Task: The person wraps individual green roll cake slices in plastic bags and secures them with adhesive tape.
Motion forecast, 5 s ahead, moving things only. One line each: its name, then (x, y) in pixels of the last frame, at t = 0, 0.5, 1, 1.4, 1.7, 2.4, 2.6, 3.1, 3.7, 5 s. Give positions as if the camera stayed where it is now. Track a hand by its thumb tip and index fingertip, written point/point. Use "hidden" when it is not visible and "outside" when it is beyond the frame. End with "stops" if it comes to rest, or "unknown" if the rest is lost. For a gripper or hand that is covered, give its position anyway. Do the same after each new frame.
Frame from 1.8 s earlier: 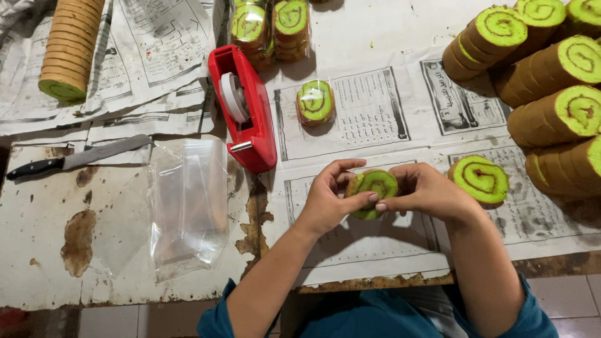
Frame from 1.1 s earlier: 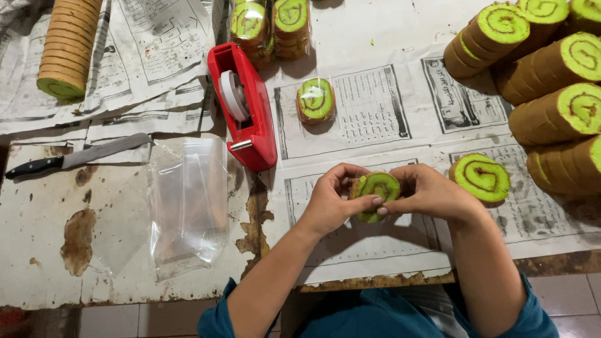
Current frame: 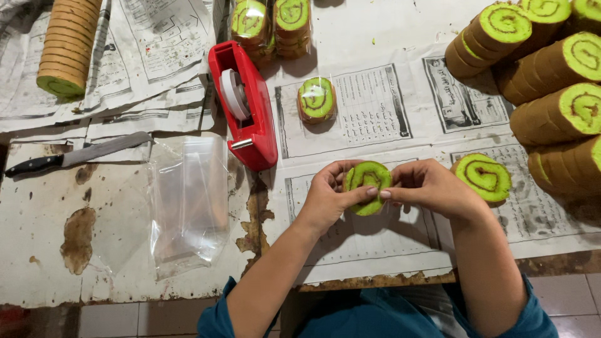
green roll cake slice in clear wrapper: (367, 188) (370, 193) (366, 192) (364, 189) (364, 189) (372, 184) (373, 183) (370, 178) (368, 179) (230, 232)
left hand: (375, 194)/(362, 166) (377, 203)/(367, 171) (381, 199)/(372, 178) (378, 195)/(367, 175) (378, 193)/(367, 174) (374, 190)/(370, 168) (376, 189)/(371, 167) (375, 187)/(366, 166) (378, 189)/(365, 165) (238, 239)/(228, 219)
right hand: (381, 197)/(382, 194) (385, 207)/(388, 205) (380, 209)/(383, 201) (385, 185)/(383, 186) (382, 182)/(382, 184) (382, 173)/(384, 175) (383, 171)/(385, 172) (382, 162)/(389, 165) (377, 163)/(389, 167) (246, 138)/(253, 139)

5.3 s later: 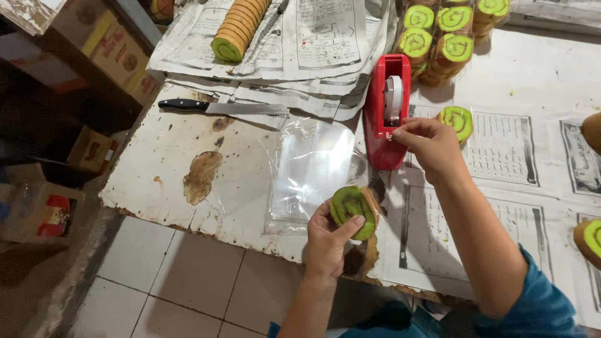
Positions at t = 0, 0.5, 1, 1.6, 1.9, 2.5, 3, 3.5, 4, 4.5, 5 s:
green roll cake slice in clear wrapper: (355, 212) (354, 208) (377, 217) (445, 228) (448, 229) (456, 116) stops
clear plastic bag: hidden hidden hidden hidden hidden hidden hidden (314, 176) (322, 194) (415, 229) (469, 253)
left hand: (362, 220)/(348, 201) (365, 214)/(348, 196) (392, 227)/(371, 200) (458, 243)/(443, 212) (458, 245)/(444, 212) (446, 221)/(432, 196) (331, 196)/(331, 177) (334, 205)/(337, 194) (339, 196)/(330, 196) (427, 227)/(427, 205) (473, 247)/(493, 234)
right hand: (395, 132)/(398, 133) (395, 154)/(399, 156) (422, 179)/(422, 180) (461, 233)/(471, 237) (466, 230)/(488, 246) (472, 116)/(475, 126) (461, 179)/(474, 177) (448, 239)/(450, 242) (450, 244)/(448, 238) (481, 243)/(475, 238) (543, 260)/(534, 254)

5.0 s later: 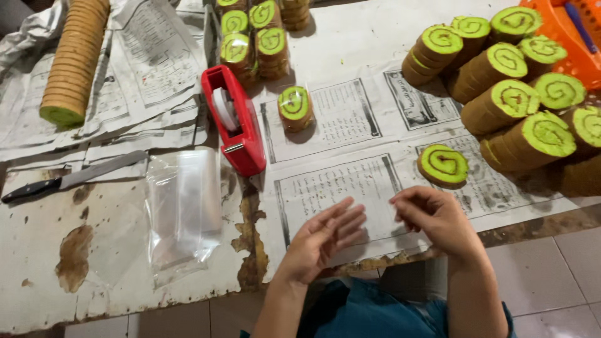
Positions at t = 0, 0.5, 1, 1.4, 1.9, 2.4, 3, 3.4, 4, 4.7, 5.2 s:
green roll cake slice: (443, 165) (442, 162) (438, 166) (435, 165) (435, 164) (379, 167) (350, 164) (340, 168) (335, 168) (336, 170) (335, 174)
clear plastic bag: (336, 228) (338, 179) (322, 174) (321, 175) (325, 178) (329, 176) (336, 172) (340, 169) (340, 166) (340, 170) (339, 174)
left hand: (336, 221)/(352, 201) (327, 173)/(337, 151) (317, 167)/(330, 149) (322, 169)/(335, 151) (326, 171)/(339, 152) (324, 166)/(343, 154) (336, 170)/(344, 154) (320, 159)/(332, 155) (325, 155)/(331, 154) (331, 162)/(332, 154) (335, 167)/(331, 158)
right hand: (397, 206)/(391, 204) (419, 173)/(479, 144) (431, 187)/(491, 137) (402, 172)/(463, 143) (410, 178)/(448, 154) (363, 190)/(382, 145) (335, 182)/(355, 139) (335, 193)/(351, 143) (334, 183)/(346, 144) (364, 155)/(359, 170) (356, 167)/(364, 182)

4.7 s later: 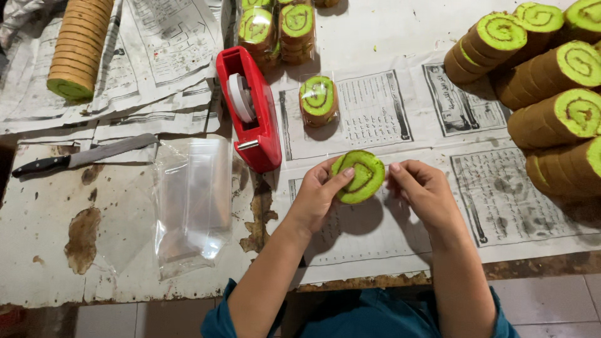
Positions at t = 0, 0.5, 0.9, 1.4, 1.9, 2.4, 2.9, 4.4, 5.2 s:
green roll cake slice: (358, 177) (355, 179) (358, 180) (361, 185) (365, 190) (366, 188) (366, 194) (361, 189) (361, 194)
clear plastic bag: (362, 177) (360, 180) (361, 182) (362, 187) (365, 192) (366, 192) (366, 195) (362, 190) (362, 192)
left hand: (353, 168)/(354, 158) (357, 174)/(353, 161) (361, 175)/(357, 157) (364, 181)/(366, 162) (372, 192)/(371, 169) (373, 191)/(363, 162) (373, 196)/(356, 163) (373, 193)/(353, 163) (367, 190)/(353, 158)
right hand: (392, 163)/(383, 178) (381, 175)/(388, 193) (394, 173)/(383, 196) (375, 196)/(373, 181) (375, 208)/(377, 178) (371, 200)/(376, 188) (375, 208)/(383, 200) (374, 178)/(377, 186) (367, 205)/(366, 184)

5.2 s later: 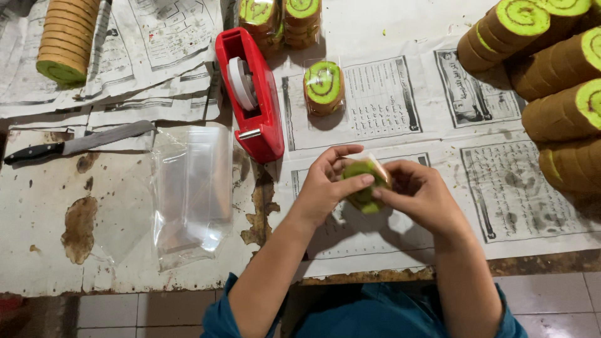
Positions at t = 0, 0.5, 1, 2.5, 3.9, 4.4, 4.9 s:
green roll cake slice: (366, 185) (380, 207) (382, 173) (380, 176) (376, 178) (374, 171) (362, 171)
clear plastic bag: (367, 183) (380, 207) (386, 173) (382, 175) (377, 177) (375, 171) (365, 170)
left hand: (374, 182)/(359, 148) (372, 208)/(371, 188) (372, 179)/(371, 167) (376, 188)/(373, 172) (373, 182)/(363, 170) (370, 175)/(358, 166) (360, 174)/(348, 163)
right hand: (372, 196)/(372, 175) (380, 200)/(377, 176) (403, 168)/(402, 149) (383, 172)/(391, 146) (377, 179)/(389, 148) (369, 191)/(384, 138) (405, 162)/(390, 143)

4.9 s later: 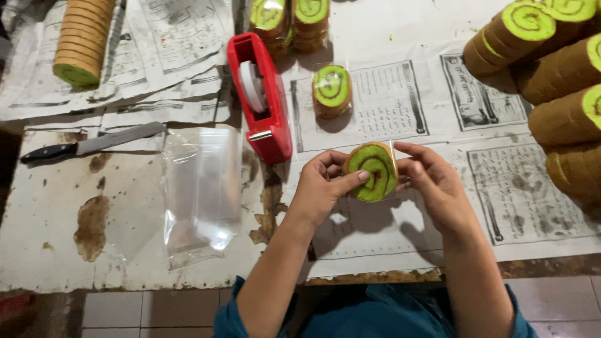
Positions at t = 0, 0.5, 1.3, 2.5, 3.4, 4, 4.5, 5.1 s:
green roll cake slice: (371, 172) (261, 211) (245, 213) (315, 212) (360, 185) (330, 80) (334, 82) (349, 93)
clear plastic bag: (374, 171) (264, 208) (247, 212) (315, 212) (361, 184) (330, 80) (334, 82) (349, 92)
left hand: (369, 174)/(356, 164) (256, 215)/(246, 209) (242, 219)/(233, 209) (320, 216)/(310, 209) (307, 195)/(320, 182) (305, 198)/(312, 187) (308, 157)/(313, 139) (321, 93)/(324, 84)
right hand: (413, 163)/(398, 145) (261, 127)/(277, 121) (265, 147)/(273, 148) (313, 209)/(327, 205) (366, 180)/(366, 178) (332, 69)/(347, 81) (347, 77)/(359, 78) (361, 87)/(371, 83)

